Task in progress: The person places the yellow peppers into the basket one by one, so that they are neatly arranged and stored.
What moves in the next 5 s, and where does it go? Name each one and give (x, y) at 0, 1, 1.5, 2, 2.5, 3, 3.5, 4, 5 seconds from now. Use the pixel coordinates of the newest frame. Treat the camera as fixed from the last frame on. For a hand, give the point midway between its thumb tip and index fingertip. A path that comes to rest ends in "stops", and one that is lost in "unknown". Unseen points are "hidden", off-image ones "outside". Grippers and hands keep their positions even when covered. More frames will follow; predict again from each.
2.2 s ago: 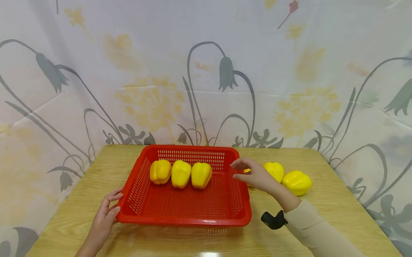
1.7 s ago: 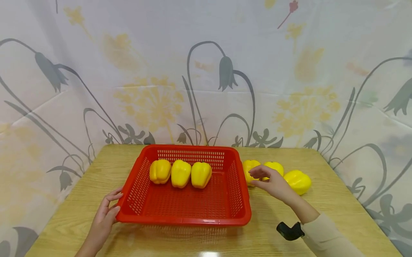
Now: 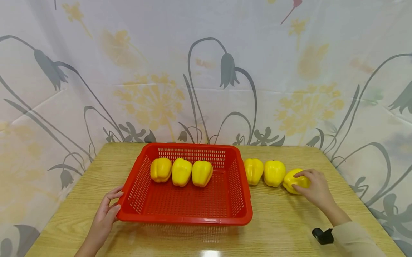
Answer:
yellow bell pepper: (296, 181) (300, 178) (299, 169) (288, 167) (271, 164) (250, 161) (231, 157) (211, 153) (163, 187)
right hand: (295, 182) (299, 181) (298, 176) (288, 176) (273, 174) (254, 171) (234, 167) (214, 162) (167, 193)

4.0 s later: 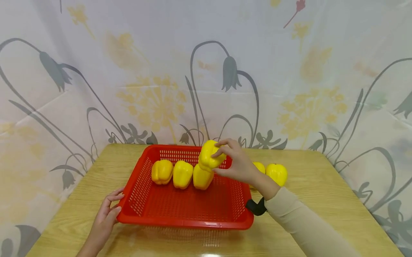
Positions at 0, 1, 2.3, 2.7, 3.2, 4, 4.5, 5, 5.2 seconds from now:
yellow bell pepper: (212, 156) (164, 189) (152, 201) stops
right hand: (215, 164) (167, 195) (158, 196) (157, 193) (165, 189) (202, 192) (230, 191) (248, 191) (253, 191)

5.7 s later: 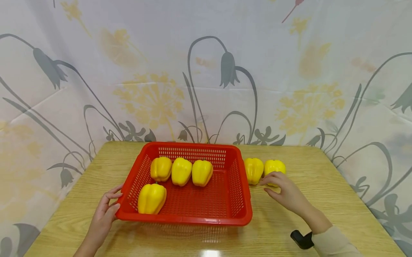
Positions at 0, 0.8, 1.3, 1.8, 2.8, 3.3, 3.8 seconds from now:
yellow bell pepper: (275, 171) (274, 173) (273, 172) (275, 173) (273, 169) (261, 169) (248, 167)
right hand: (264, 187) (274, 175) (275, 175) (276, 176) (274, 175) (263, 175) (250, 174)

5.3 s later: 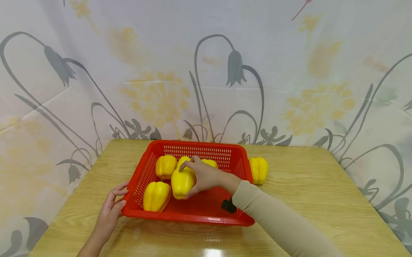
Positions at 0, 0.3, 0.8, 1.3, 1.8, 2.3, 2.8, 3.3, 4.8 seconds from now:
yellow bell pepper: (183, 182) (181, 195) stops
yellow bell pepper: (258, 171) (258, 171) (258, 171) (258, 171) (258, 171) (258, 171) (258, 171) (262, 173) (265, 165)
right hand: (184, 184) (184, 193) (189, 185) (204, 170) (229, 165) (254, 160) (261, 162) (260, 164) (266, 159)

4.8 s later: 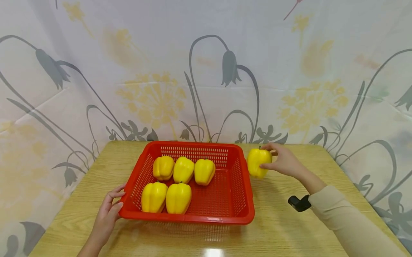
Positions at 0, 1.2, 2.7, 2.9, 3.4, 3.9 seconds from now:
yellow bell pepper: (259, 163) (247, 155) (203, 185) (202, 194) (203, 199) (203, 199)
right hand: (262, 157) (250, 151) (206, 178) (206, 186) (206, 190) (208, 170)

